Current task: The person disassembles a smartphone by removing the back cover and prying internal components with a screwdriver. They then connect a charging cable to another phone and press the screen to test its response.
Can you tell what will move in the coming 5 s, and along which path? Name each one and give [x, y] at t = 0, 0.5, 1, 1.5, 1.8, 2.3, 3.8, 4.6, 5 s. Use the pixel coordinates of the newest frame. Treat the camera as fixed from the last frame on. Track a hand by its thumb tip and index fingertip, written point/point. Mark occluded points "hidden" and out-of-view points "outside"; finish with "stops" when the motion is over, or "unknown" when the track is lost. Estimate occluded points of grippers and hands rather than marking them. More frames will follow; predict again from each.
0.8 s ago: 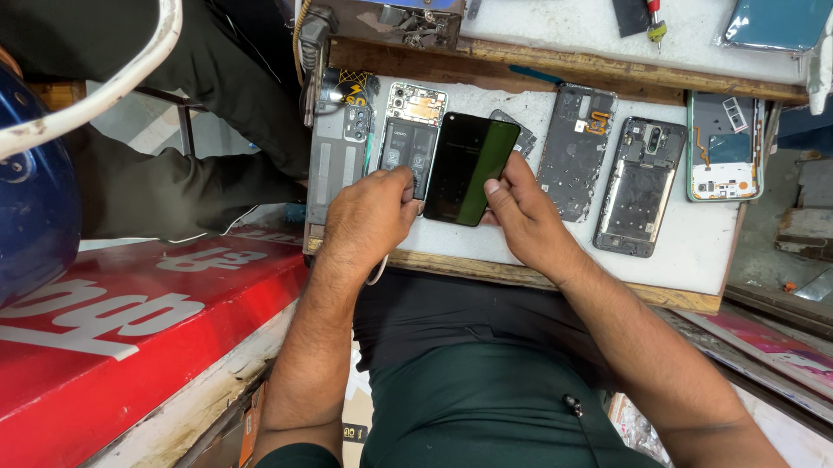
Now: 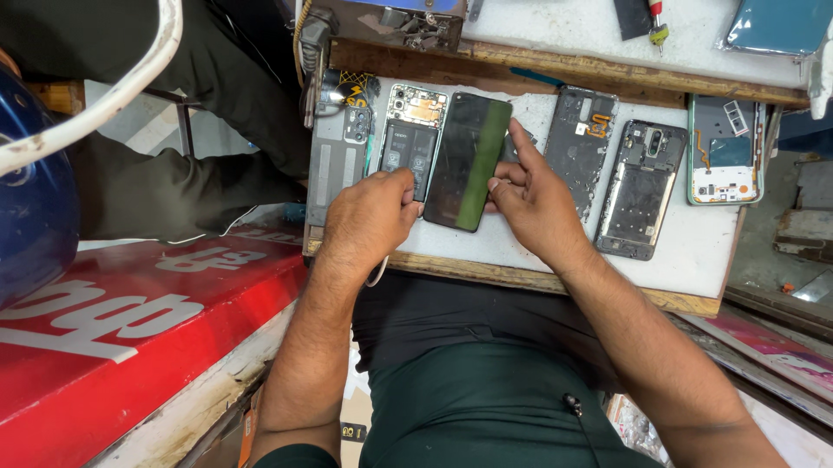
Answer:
left hand: [419, 209]/[405, 198] [419, 211]/[404, 200] [420, 208]/[403, 197] [420, 213]/[404, 201] [420, 218]/[405, 205] [423, 222]/[406, 209] [419, 228]/[404, 218] stops
right hand: [494, 182]/[514, 123] [505, 230]/[492, 214] [466, 254]/[457, 227] [469, 259]/[459, 231] [458, 261]/[454, 221] [468, 264]/[468, 220] [481, 253]/[496, 204] [447, 261]/[443, 207] [443, 257]/[439, 204]

